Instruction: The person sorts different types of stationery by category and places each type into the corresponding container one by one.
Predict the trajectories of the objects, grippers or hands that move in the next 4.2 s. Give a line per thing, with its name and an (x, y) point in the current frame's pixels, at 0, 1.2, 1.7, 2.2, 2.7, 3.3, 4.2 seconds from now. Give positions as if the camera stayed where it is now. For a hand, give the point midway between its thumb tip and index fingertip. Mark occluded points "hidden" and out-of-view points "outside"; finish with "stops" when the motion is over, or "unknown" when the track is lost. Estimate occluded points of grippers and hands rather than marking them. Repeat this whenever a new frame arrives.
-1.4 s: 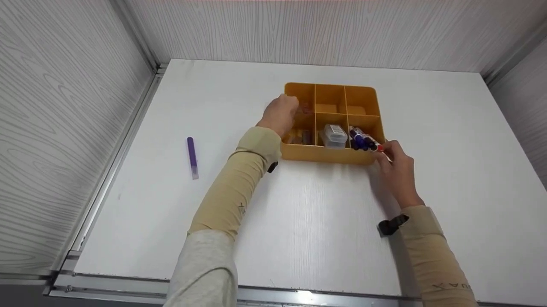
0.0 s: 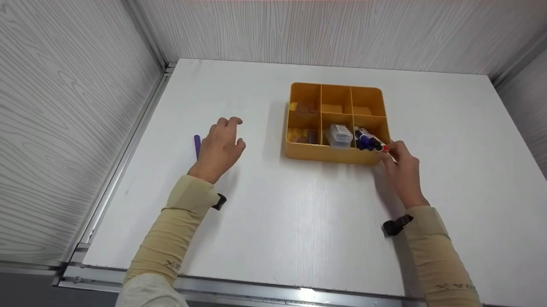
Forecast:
purple pen: (197, 147) (201, 154) (213, 150) (232, 140) (268, 127) (335, 124) (359, 122)
left hand: (238, 127) (195, 167) (207, 163) (224, 156) (261, 146) (319, 149) (296, 140)
right hand: (378, 147) (378, 148) (378, 146) (383, 145) (390, 134) (329, 142) (352, 133)

